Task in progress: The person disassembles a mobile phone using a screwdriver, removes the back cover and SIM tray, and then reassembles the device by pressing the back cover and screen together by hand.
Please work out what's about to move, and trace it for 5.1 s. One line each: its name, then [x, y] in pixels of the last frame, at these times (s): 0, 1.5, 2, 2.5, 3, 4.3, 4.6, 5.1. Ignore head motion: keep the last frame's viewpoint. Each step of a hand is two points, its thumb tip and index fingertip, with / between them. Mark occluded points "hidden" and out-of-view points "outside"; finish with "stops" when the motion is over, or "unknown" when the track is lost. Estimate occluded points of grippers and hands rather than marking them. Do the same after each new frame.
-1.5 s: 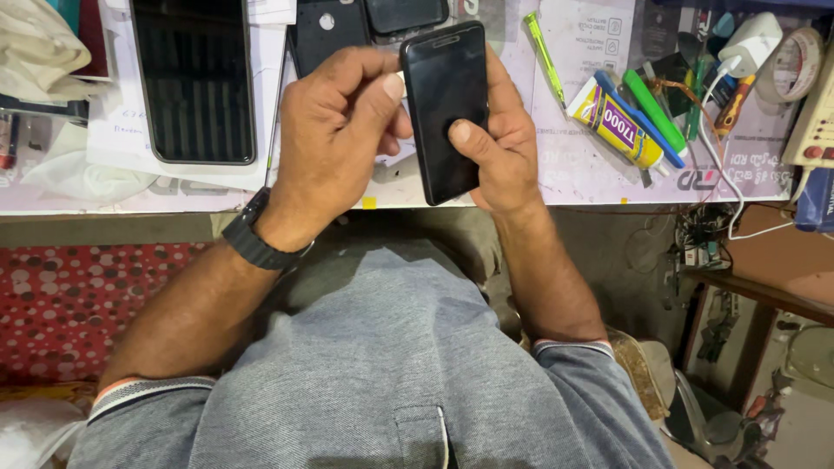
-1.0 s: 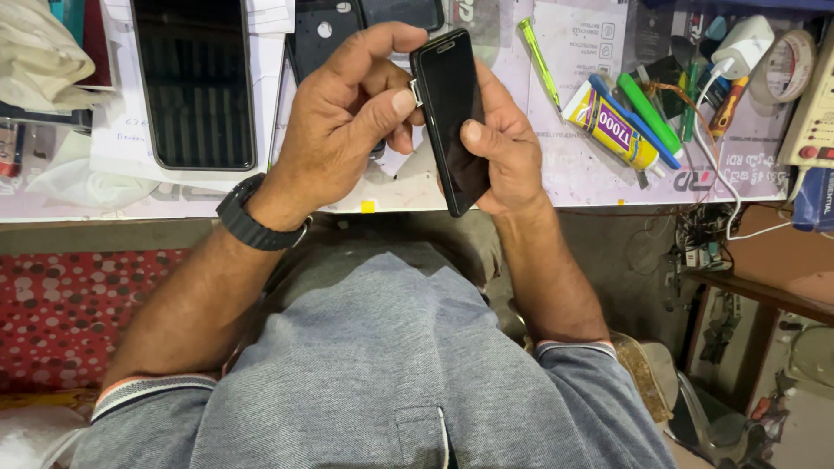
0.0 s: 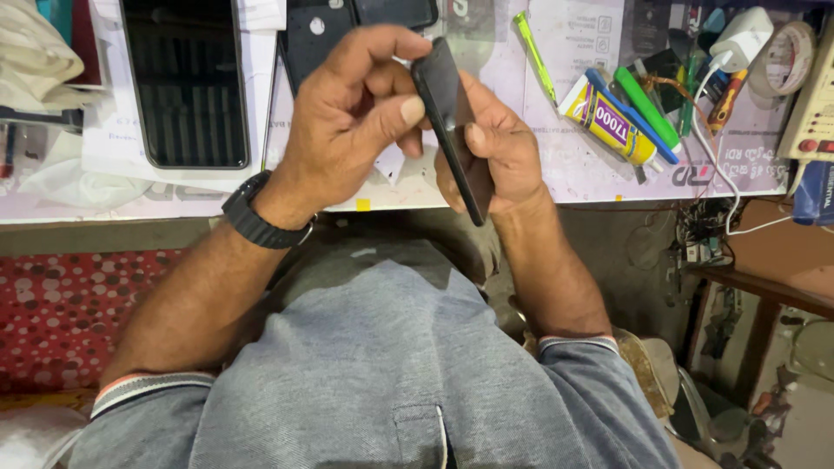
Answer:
black smartphone: [452, 130] hidden [350, 66] [382, 80] [382, 80] [361, 82] stops
left hand: [416, 101]/[415, 55] [274, 2]/[452, 13] outside/[352, 22] [300, 15]/[369, 46] [275, 20]/[402, 38] [246, 22]/[389, 63] stops
right hand: [478, 125]/[432, 68] [302, 113]/outside [384, 144]/[404, 95] [409, 146]/[421, 115] [432, 137]/[412, 129] [414, 135]/[393, 134] stops

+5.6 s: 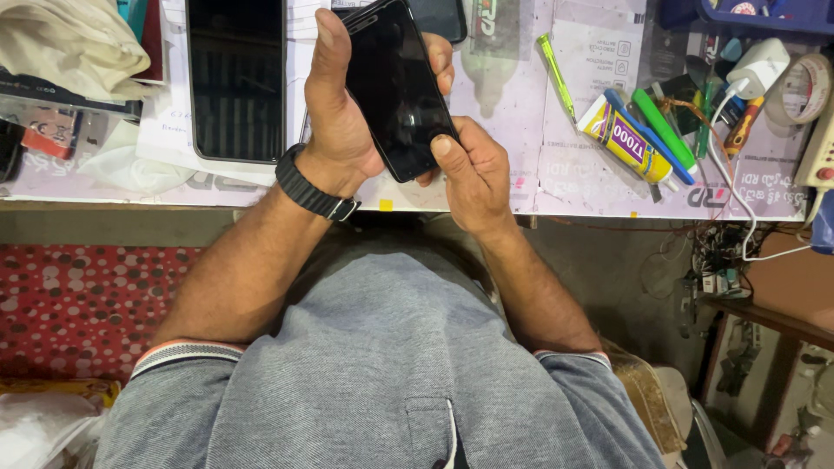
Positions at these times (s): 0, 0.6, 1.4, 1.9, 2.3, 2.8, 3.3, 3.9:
left hand: [311, 26]/[423, 71] [308, 9]/[431, 68] [314, 15]/[430, 69] [314, 20]/[429, 66] [311, 20]/[427, 69] [307, 20]/[430, 61] [306, 9]/[424, 49] [309, 18]/[433, 68]

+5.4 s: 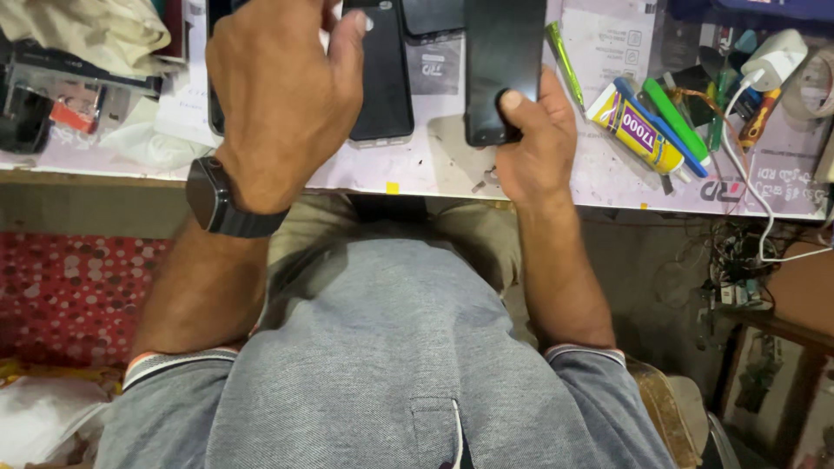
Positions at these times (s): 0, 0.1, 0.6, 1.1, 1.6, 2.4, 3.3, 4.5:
black smartphone: [503, 59] [509, 59] [501, 67] [518, 65] [511, 73] [462, 52] [458, 93] [455, 108]
black phone case: [380, 76] [380, 76] [390, 76] [369, 56] [419, 66] [422, 100] [460, 87] [457, 97]
left hand: [363, 32]/[341, 13] [360, 51]/[332, 33] [350, 79]/[335, 21] [383, 47]/[439, 76] [400, 49]/[405, 47] [385, 47]/[457, 64] [443, 114]/[446, 73] [451, 112]/[458, 86]
right hand: [512, 96]/[501, 59] [521, 85]/[504, 55] [522, 86]/[501, 56] [558, 76]/[511, 74] [527, 94]/[540, 26] [465, 72]/outside [484, 81]/[498, 30] [482, 119]/[489, 90]

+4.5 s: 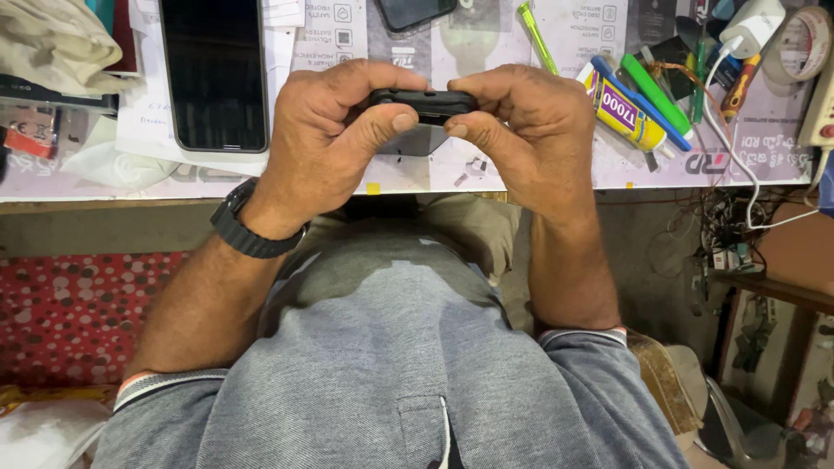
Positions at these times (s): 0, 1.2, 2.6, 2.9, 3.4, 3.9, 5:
black smartphone: [422, 111] [434, 112] [398, 51] [423, 53] [401, 35] [410, 36] [418, 59]
black phone case: [422, 100] [434, 102] [398, 51] [423, 56] [397, 40] [406, 41] [418, 62]
left hand: [417, 116]/[423, 89] [438, 115]/[440, 87] outside outside outside outside outside
right hand: [452, 120]/[457, 90] [448, 121]/[463, 95] [405, 132]/[447, 52] [483, 82]/[431, 61] [391, 127]/[460, 20] [407, 105]/[441, 56] [433, 109]/[447, 48]

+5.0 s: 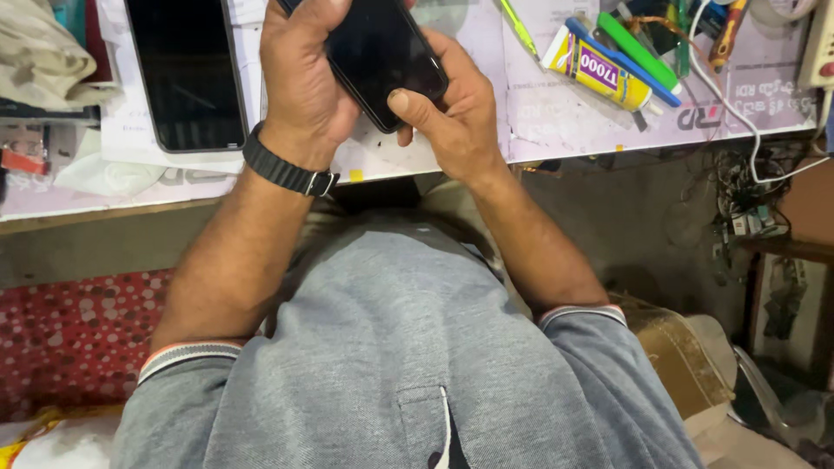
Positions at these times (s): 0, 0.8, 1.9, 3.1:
black smartphone: [379, 52] [465, 87] outside [348, 108]
black phone case: [379, 55] [465, 90] outside [349, 112]
dark phone screen panel: outside outside hidden [285, 28]
left hand: outside [269, 65]/[252, 57] [324, 82]/[280, 38] [313, 94]/[289, 43]
right hand: [397, 98]/[407, 38] [498, 101]/[505, 79] [406, 46]/[407, 36] [336, 97]/[364, 31]

